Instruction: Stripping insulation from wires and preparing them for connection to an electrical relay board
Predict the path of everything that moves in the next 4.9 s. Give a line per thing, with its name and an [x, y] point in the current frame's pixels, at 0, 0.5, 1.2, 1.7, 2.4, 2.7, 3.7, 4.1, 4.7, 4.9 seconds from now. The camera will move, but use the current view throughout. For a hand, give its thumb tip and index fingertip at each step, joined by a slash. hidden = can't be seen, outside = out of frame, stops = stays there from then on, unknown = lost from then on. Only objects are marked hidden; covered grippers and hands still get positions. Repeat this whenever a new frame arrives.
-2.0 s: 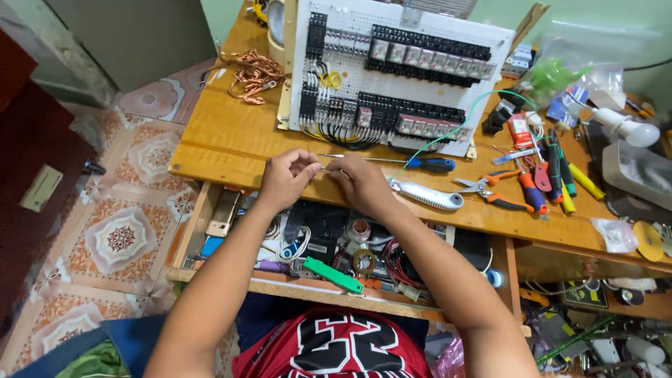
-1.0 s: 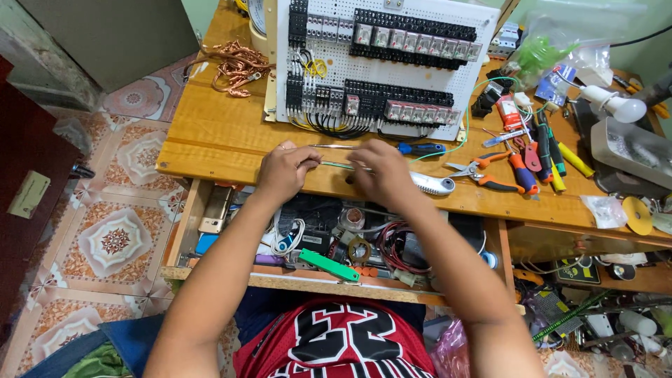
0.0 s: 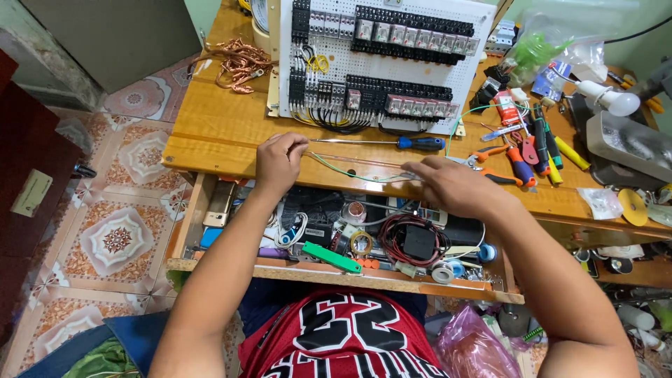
silver utility knife: [422, 176] [383, 177] [387, 160] [357, 154] [346, 164] [343, 162] [338, 166] stops
thin green insulated wire: [446, 153] [442, 163] [448, 166] [443, 166] [434, 170] stops
left hand: [307, 143]/[308, 144] [304, 142]/[302, 143] [308, 154]/[306, 150] [307, 153]/[305, 153] [300, 152]/[302, 153] [299, 153]/[303, 154] [296, 151]/[303, 155] [292, 151]/[301, 156] [288, 153]/[300, 156] [287, 156]/[299, 157]
right hand: [424, 187]/[407, 167] [373, 189]/[373, 171] [379, 166]/[374, 151] [342, 157]/[332, 139] [332, 163]/[319, 152] [325, 160]/[313, 152] [321, 157]/[317, 156] [323, 158]/[323, 159] stops

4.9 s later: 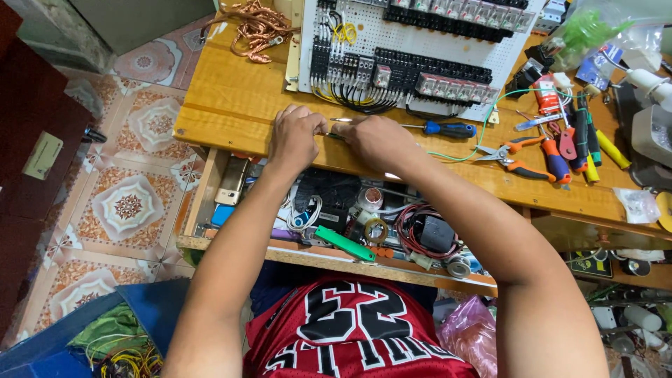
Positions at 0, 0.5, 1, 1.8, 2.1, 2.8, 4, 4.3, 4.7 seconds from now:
silver utility knife: [361, 152] [359, 151] [361, 152] [362, 152] [361, 152] [362, 152] [366, 151] [369, 151] [375, 155]

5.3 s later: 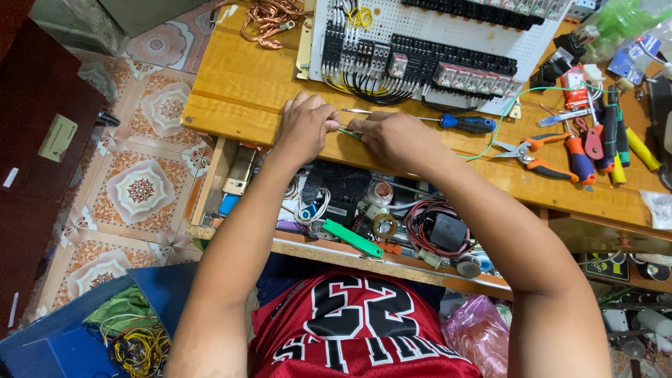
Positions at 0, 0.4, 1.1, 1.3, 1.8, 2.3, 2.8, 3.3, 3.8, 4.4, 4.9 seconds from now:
silver utility knife: [383, 150] [379, 149] [378, 146] [377, 146] [375, 146] [374, 146] [397, 141] [407, 141] [419, 161] [427, 170] [427, 170]
thin green insulated wire: [479, 156] [479, 156] [478, 155] [478, 157] [478, 155] [478, 156] [478, 156] [478, 155] [469, 156] [488, 160] [505, 160]
left hand: [336, 123]/[332, 126] [338, 123]/[333, 127] [337, 124]/[331, 126] [336, 124]/[330, 125] [334, 123]/[331, 124] [333, 123]/[332, 125] [331, 123]/[332, 127] [330, 123]/[331, 127] [334, 105]/[334, 106] [380, 115]/[394, 115] [413, 117]/[416, 118]
right hand: [364, 140]/[354, 131] [360, 137]/[351, 131] [357, 137]/[353, 133] [356, 140]/[352, 134] [353, 133]/[360, 136] [360, 134]/[352, 131] [368, 143]/[355, 131] [374, 143]/[362, 132] [386, 167]/[371, 153] [387, 119]/[382, 98] [414, 129]/[420, 112]

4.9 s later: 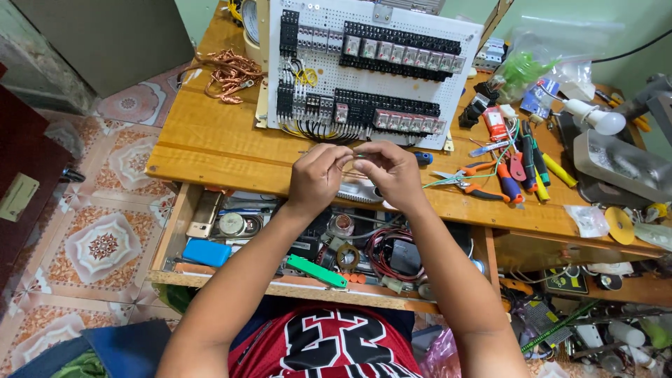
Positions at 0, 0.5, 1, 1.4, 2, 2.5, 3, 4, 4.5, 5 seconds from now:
silver utility knife: [355, 191] [355, 191] [355, 191] [355, 191] [355, 191] [355, 191] [355, 191] [335, 192] [330, 198] [348, 175]
thin green insulated wire: [430, 185] [436, 182] [436, 182] [438, 179] [426, 187] [429, 183] [432, 182] [415, 182] [407, 182] [410, 189]
left hand: [350, 154]/[353, 154] [364, 177]/[370, 184] [381, 183]/[376, 197] [389, 191]/[381, 201] [339, 155]/[345, 165] [329, 150]/[329, 162] [262, 133]/[267, 146] [298, 156]/[300, 150] [292, 157]/[294, 154] [303, 162]/[303, 160]
right hand: [354, 164]/[358, 149] [383, 154]/[384, 160] [385, 150]/[386, 160] [396, 144]/[395, 155] [364, 160]/[369, 150] [370, 154]/[369, 154] [373, 154]/[372, 155] [338, 185]/[337, 176] [331, 204]/[331, 184] [340, 179]/[342, 167]

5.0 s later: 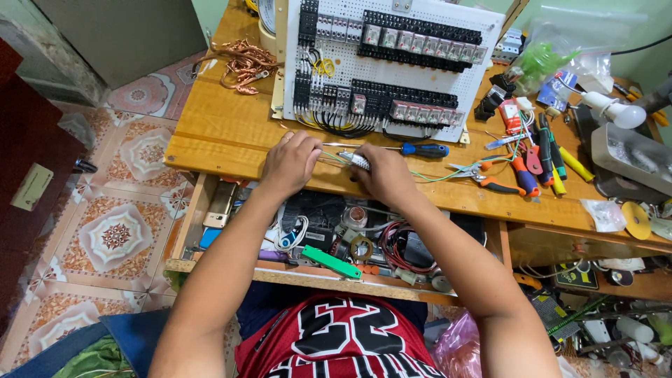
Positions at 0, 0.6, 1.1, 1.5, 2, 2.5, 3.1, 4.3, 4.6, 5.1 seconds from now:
silver utility knife: [369, 165] [370, 164] [368, 165] [371, 166] [367, 155] [359, 164] [346, 166] [343, 171] stops
left hand: [318, 153]/[318, 150] [317, 152]/[315, 151] [320, 152]/[317, 149] [318, 159]/[316, 155] [315, 158]/[315, 157] [314, 157]/[314, 158] [312, 158]/[312, 158] [305, 155]/[311, 162] stops
right hand: [355, 170]/[357, 158] [356, 168]/[355, 161] [361, 170]/[360, 164] [367, 169]/[363, 165] [357, 164]/[351, 135] [350, 165]/[337, 149] [339, 169]/[326, 158] [331, 162]/[325, 160] [334, 163]/[329, 162] [336, 163]/[333, 163]

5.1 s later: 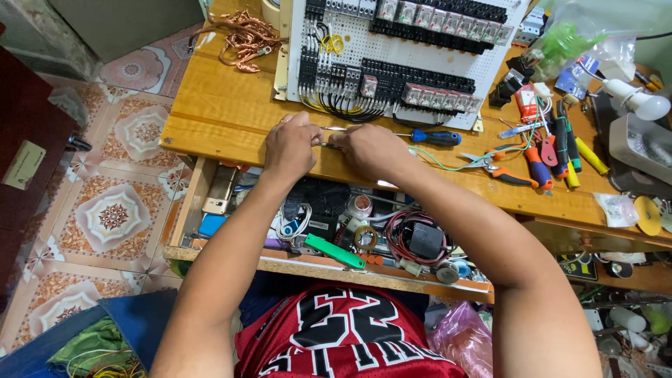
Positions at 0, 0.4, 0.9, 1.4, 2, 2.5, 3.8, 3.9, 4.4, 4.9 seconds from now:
right hand: [345, 150]/[342, 150] [348, 151]/[337, 145] [345, 151]/[338, 147] [345, 149]/[342, 147] [344, 150]/[336, 141] [348, 148]/[337, 137] [330, 150]/[337, 150] [331, 147]/[335, 148] [337, 150]/[335, 150] [343, 153]/[337, 147]

